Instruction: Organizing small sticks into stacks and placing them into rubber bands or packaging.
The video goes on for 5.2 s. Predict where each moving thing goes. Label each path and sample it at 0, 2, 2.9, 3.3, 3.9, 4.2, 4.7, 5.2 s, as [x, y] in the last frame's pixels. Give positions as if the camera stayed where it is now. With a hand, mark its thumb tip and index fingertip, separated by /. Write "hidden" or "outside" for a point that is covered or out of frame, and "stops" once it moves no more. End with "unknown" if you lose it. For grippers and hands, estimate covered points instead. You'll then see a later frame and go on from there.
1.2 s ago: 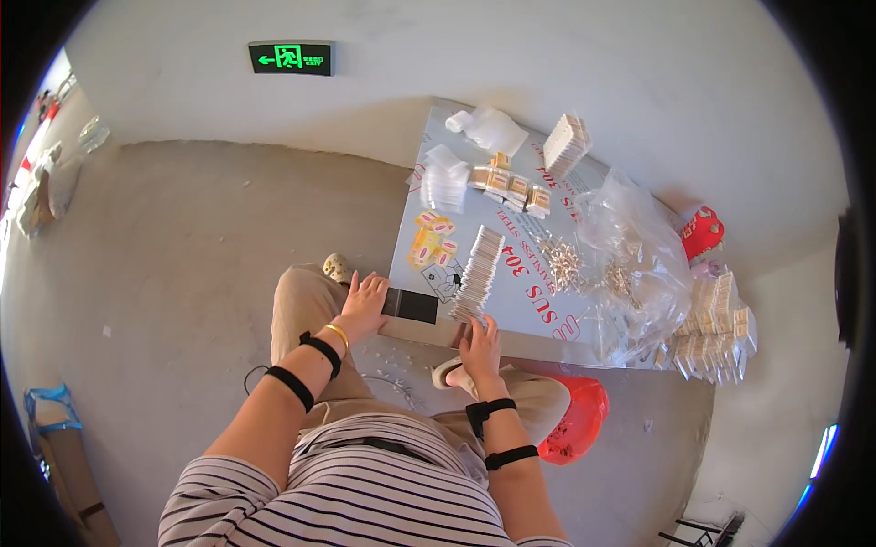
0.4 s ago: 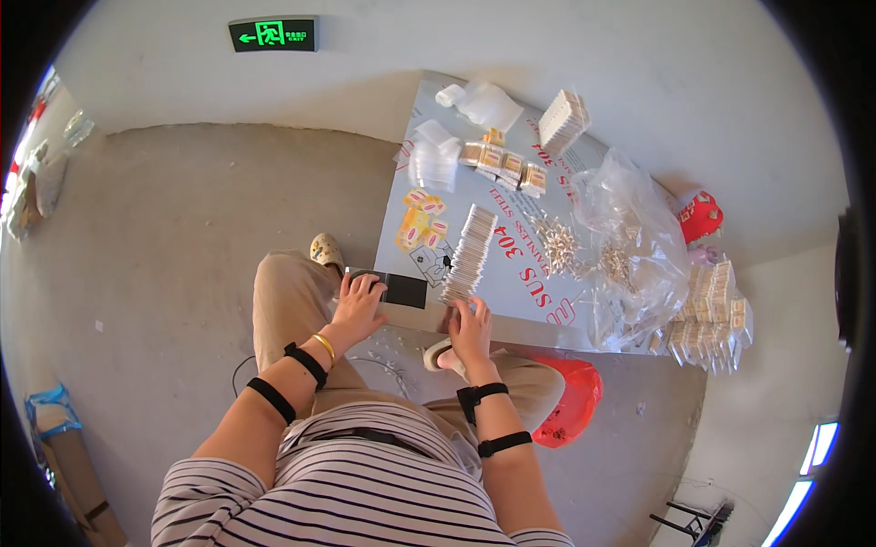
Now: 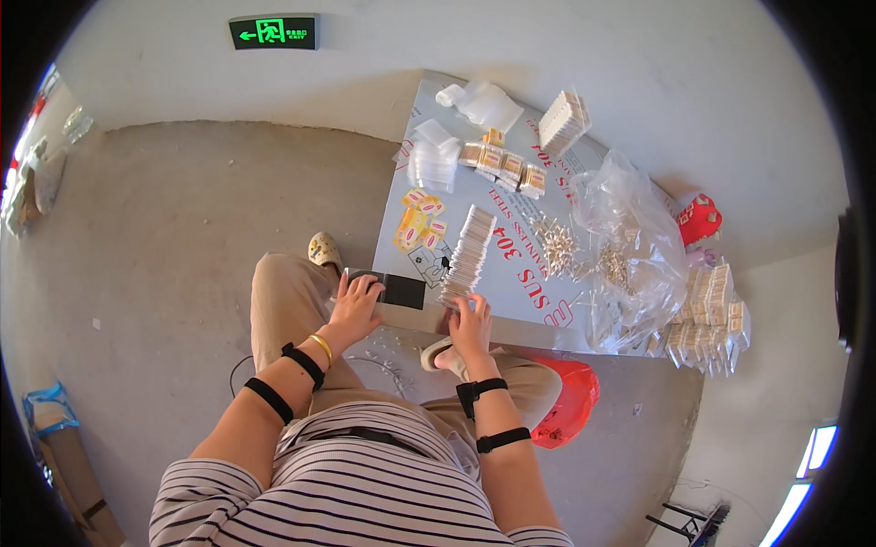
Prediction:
right hand: [455, 317]/[455, 301] [462, 300]/[459, 287] [464, 294]/[460, 283] [461, 312]/[454, 306] [461, 316]/[455, 305] [461, 312]/[454, 301] stops

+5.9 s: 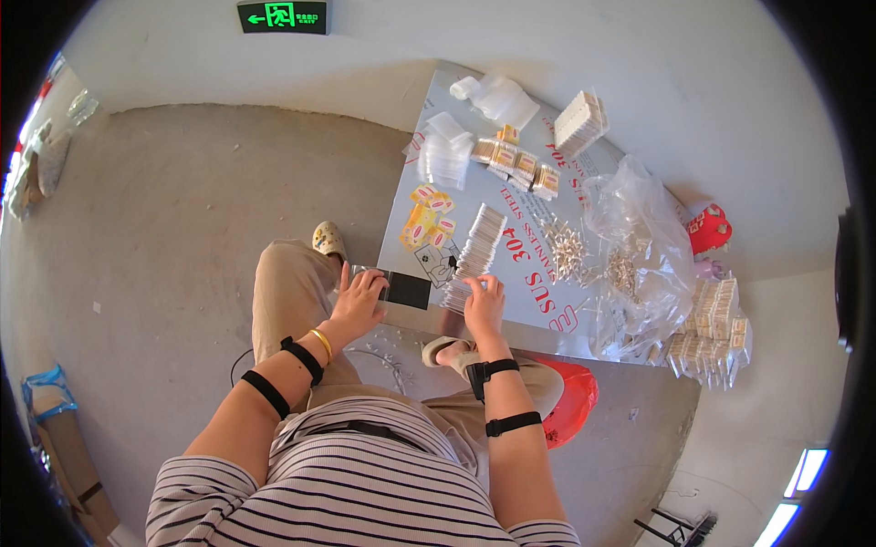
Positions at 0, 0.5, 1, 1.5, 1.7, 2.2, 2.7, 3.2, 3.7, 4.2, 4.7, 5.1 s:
single cotton swab: hidden hidden hidden hidden hidden [447, 292] [466, 324] [483, 334] [494, 350] [493, 361] hidden hidden
left hand: [381, 314]/[384, 288] [382, 314]/[383, 289] [423, 298]/[426, 288] [432, 295]/[432, 291] [431, 294]/[431, 290] [436, 294]/[435, 288] [457, 329]/[453, 322] [461, 327]/[459, 324] [483, 352]/[486, 345] [487, 370]/[491, 357] [414, 336]/[429, 327] [441, 286]/[455, 280]
right hand: [470, 298]/[464, 283] [466, 300]/[460, 289] [466, 304]/[461, 285] [465, 320]/[463, 294] [464, 320]/[463, 292] [453, 300]/[452, 297] [471, 333]/[470, 330] [501, 350]/[502, 346] [500, 357]/[500, 357] [506, 366]/[504, 367] [585, 415]/[594, 412] [538, 360]/[545, 353]

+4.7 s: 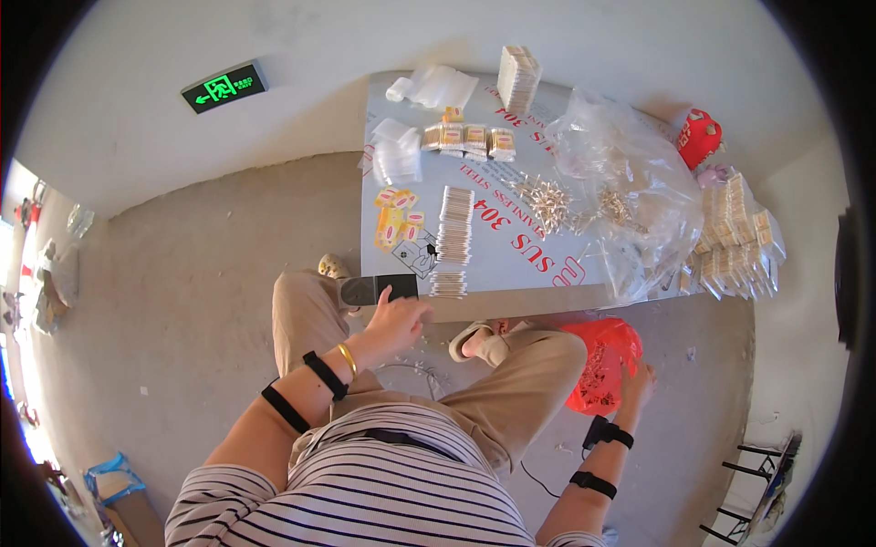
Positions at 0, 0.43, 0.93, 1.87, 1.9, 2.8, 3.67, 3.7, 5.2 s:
left hand: [416, 332]/[428, 319] [430, 277]/[441, 267] [427, 289]/[439, 276] [435, 313]/[418, 274] [434, 313]/[417, 274] [433, 315]/[435, 285] [436, 301]/[436, 294] [438, 302]/[438, 294] [418, 285]/[424, 266]
right hand: [625, 366]/[633, 360] [549, 321]/[554, 312] [504, 309]/[509, 293] [429, 314]/[446, 278] [429, 314]/[446, 278] [444, 282]/[445, 280] [454, 306]/[457, 305] [457, 307]/[460, 306] [472, 303]/[479, 281]

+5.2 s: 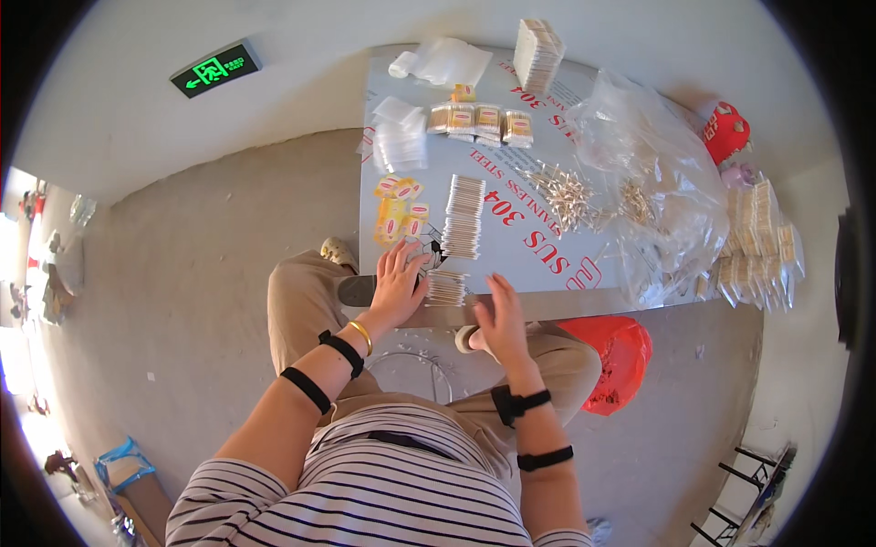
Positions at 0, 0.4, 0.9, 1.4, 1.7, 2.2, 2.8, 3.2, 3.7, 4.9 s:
single cotton swab: hidden hidden hidden hidden hidden hidden hidden [434, 296] [448, 313] hidden
left hand: [423, 283]/[430, 262] [439, 307]/[422, 266] [439, 320]/[418, 277] [438, 331]/[432, 289] [434, 318]/[417, 275] [435, 330]/[436, 298] [435, 331]/[435, 301] [426, 304]/[419, 293] [437, 319]/[436, 311] [429, 280]/[436, 273]
right hand: [479, 306]/[488, 282] [446, 310]/[465, 271] [436, 309]/[453, 272] [437, 311]/[455, 271] [439, 309]/[459, 270] [447, 300]/[449, 296] [447, 294]/[449, 294] [447, 299]/[447, 297] [456, 325]/[459, 324] [642, 384]/[651, 374]

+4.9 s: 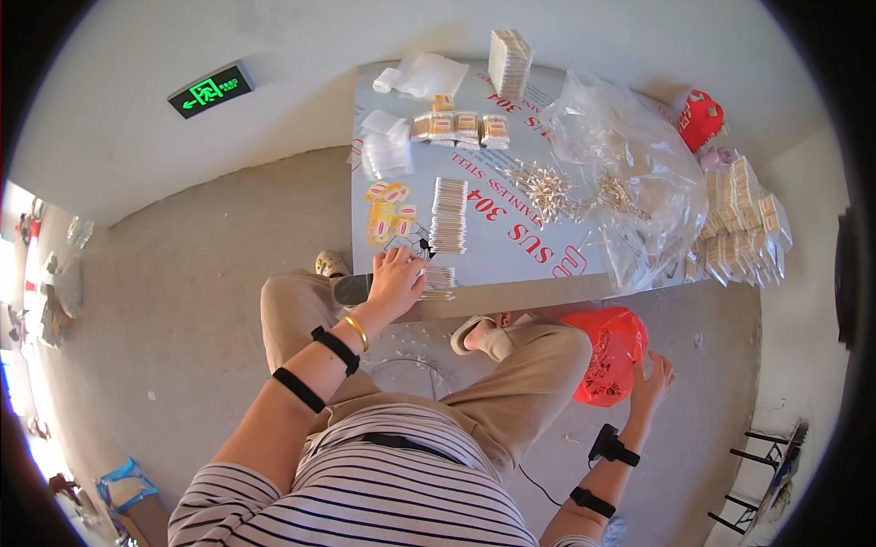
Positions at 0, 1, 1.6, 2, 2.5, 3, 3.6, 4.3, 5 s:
right hand: [640, 365]/[648, 355] [465, 298]/[475, 272] [428, 308]/[443, 268] [426, 305]/[439, 269] [434, 304]/[439, 266] unknown

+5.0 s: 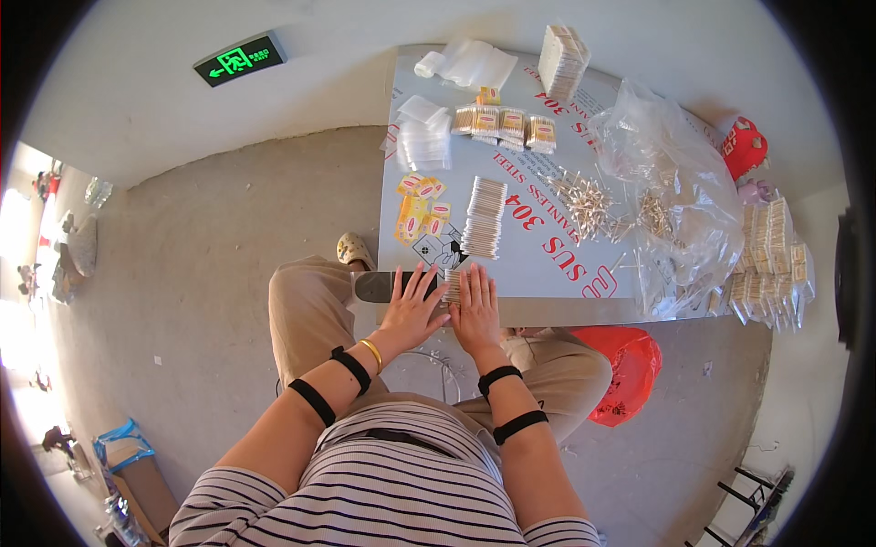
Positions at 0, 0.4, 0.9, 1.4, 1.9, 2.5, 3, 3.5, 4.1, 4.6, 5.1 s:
bunch of cotton swabs: [452, 286] [452, 286] [453, 285] [453, 284] [465, 288] [463, 292] [460, 291] [452, 291] [455, 289] [421, 285] hidden
left hand: [446, 317]/[445, 285] [449, 312]/[447, 280] [432, 294]/[421, 260] [423, 312]/[423, 280] [453, 313]/[459, 266] [455, 315]/[463, 264] [455, 323]/[437, 277] [459, 318]/[436, 273] [453, 301]/[442, 261] [408, 240]/[405, 231] [433, 230]/[428, 216]

